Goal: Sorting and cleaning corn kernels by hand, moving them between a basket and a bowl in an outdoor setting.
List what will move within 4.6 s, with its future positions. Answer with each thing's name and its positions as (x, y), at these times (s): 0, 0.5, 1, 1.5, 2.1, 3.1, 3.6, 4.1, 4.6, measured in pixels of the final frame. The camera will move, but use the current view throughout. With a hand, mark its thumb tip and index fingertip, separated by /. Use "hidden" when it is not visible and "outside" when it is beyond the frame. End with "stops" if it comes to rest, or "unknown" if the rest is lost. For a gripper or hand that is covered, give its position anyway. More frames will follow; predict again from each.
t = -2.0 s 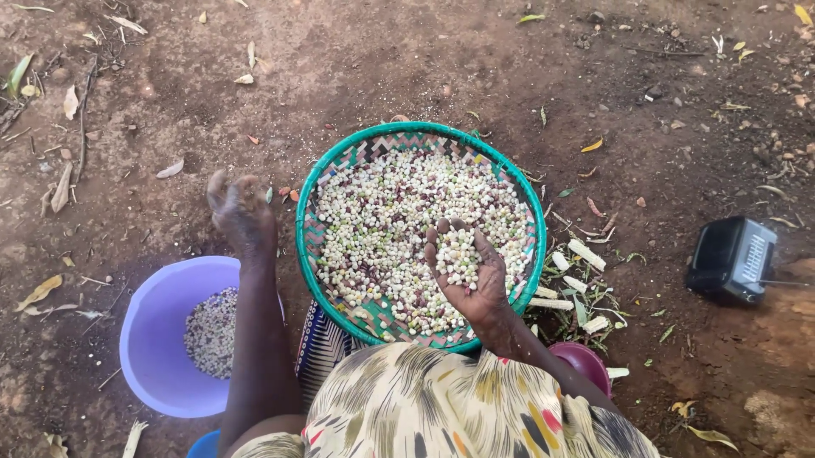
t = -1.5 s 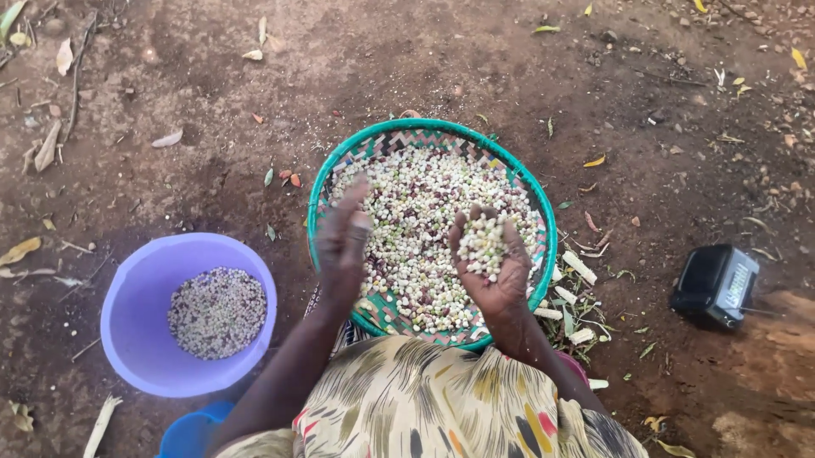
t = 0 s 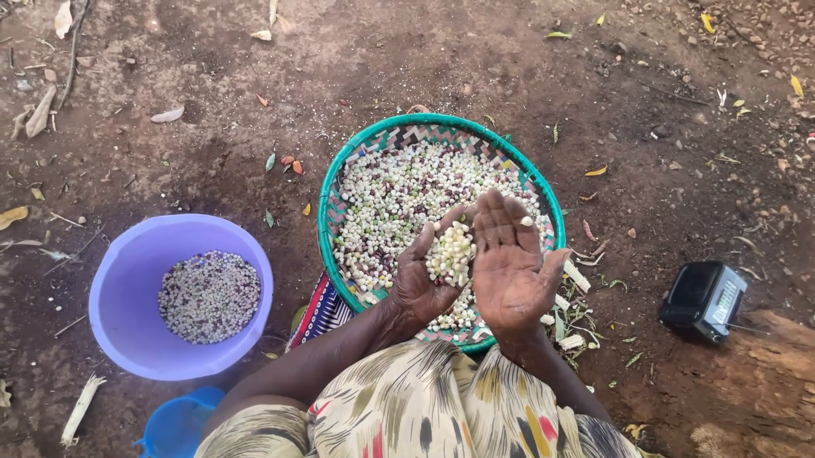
handful of corn kernels: (450, 254) (441, 252) (442, 253) (472, 266) (479, 266) (477, 269) (478, 268) (490, 257) (483, 263)
left hand: (426, 226)/(457, 209) (422, 227)/(451, 208) (425, 222)/(453, 203) (443, 249)/(490, 208) (429, 235)/(442, 216) (457, 262)/(458, 263) (318, 178)/(314, 155) (471, 275)/(471, 275) (474, 274)/(471, 273)
right hand: (569, 255)/(517, 200) (448, 288)/(454, 239) (522, 262)/(496, 229) (487, 249)/(467, 227) (503, 246)/(486, 225) (501, 250)/(482, 230) (501, 248)/(481, 228) (514, 240)/(492, 214) (507, 246)/(484, 220)

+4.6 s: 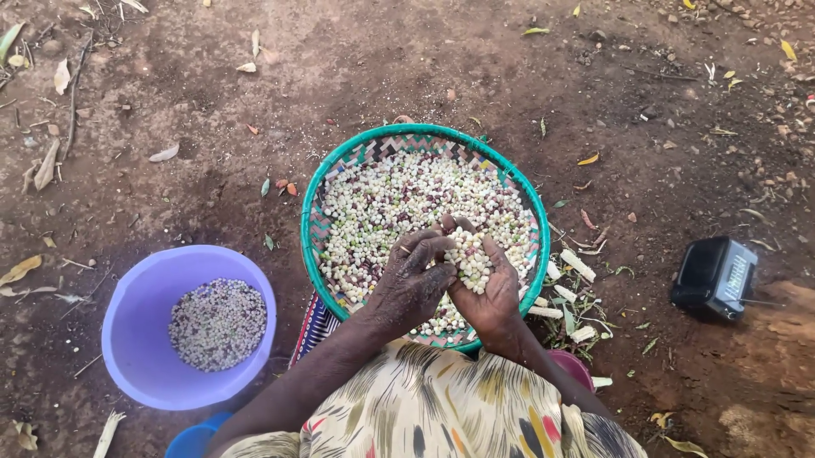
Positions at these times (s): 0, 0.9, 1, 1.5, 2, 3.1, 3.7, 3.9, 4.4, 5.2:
handful of corn kernels: (469, 260) (465, 262) (469, 258) (470, 248) (437, 261) (211, 321) hidden hidden hidden hidden
left hand: (457, 271)/(454, 271) (436, 255)/(437, 260) (410, 243)/(424, 242) (414, 233)/(444, 209) (410, 232)/(443, 212) (175, 324)/(182, 295) (263, 274)/(257, 254) (338, 258)/(326, 230) (341, 258)/(332, 231) (468, 184)/(474, 156)
right hand: (491, 240)/(466, 217) (487, 240)/(466, 222) (491, 238)/(470, 220) (534, 231)/(489, 195) (542, 251)/(499, 197) (438, 273)/(433, 262) (439, 273)/(440, 261) (423, 289)/(434, 260) (405, 331)/(415, 308) (454, 242)/(444, 248)

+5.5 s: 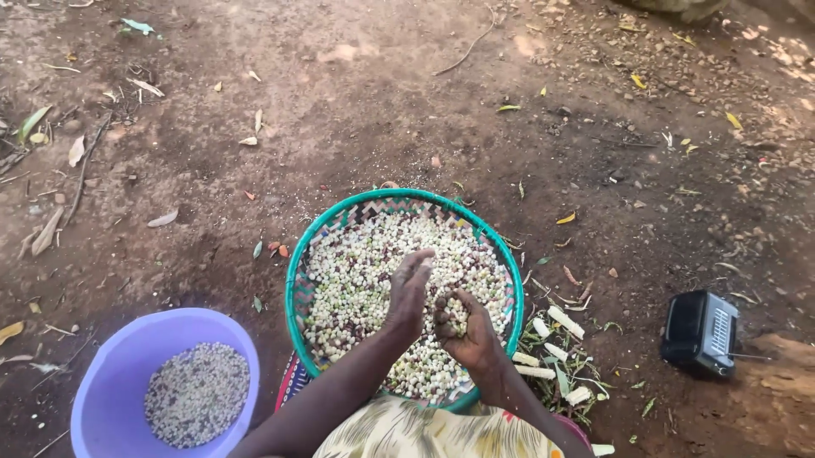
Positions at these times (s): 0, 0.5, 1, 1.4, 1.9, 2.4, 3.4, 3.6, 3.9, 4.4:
handful of corn kernels: (456, 314) (469, 283) (431, 298) (418, 294) (415, 288) (442, 303) (432, 311) (430, 309) (426, 306) (423, 306)
left hand: (426, 264)/(435, 254) (402, 266)/(431, 250) (410, 274)/(439, 260) (394, 272)/(423, 254) (407, 279)/(421, 246) (403, 309)/(414, 244) (413, 286)/(438, 269) (407, 283)/(431, 267) (406, 281)/(436, 259) (408, 280)/(437, 263)
right hand: (458, 292)/(448, 296) (511, 259)/(475, 238) (508, 290)/(469, 249) (454, 295)/(462, 260) (475, 287)/(452, 266) (453, 304)/(443, 271) (472, 305)/(464, 304) (503, 307)/(495, 300) (567, 291)/(608, 260) (480, 303)/(476, 283)

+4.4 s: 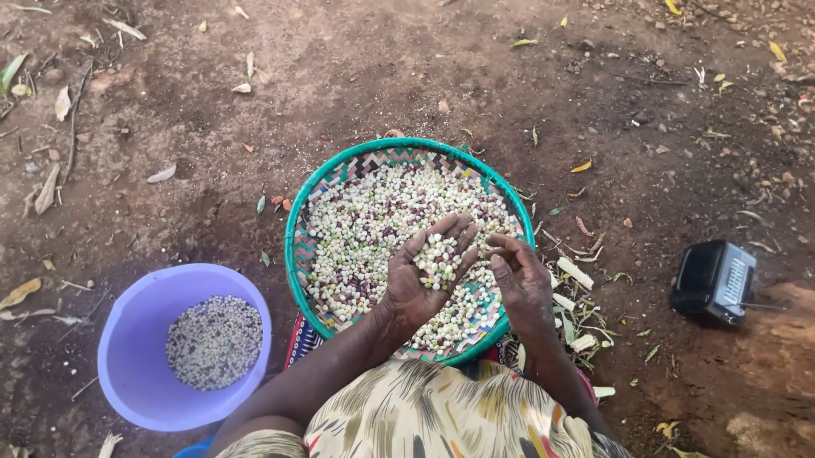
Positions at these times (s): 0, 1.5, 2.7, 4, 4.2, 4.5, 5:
handful of corn kernels: (437, 261) (471, 266) (451, 264) (212, 327) (206, 346) hidden hidden
left hand: (420, 234)/(451, 215) (419, 240)/(443, 225) (427, 242)/(451, 225) (182, 327)/(193, 302) (170, 351)/(188, 329) (234, 285)/(239, 266) (333, 263)/(312, 238)
right hand: (498, 258)/(494, 237) (500, 250)/(476, 228) (519, 255)/(480, 214) (427, 305)/(422, 285) (427, 305)/(424, 283) (416, 301)/(411, 280) (361, 289)/(362, 278)

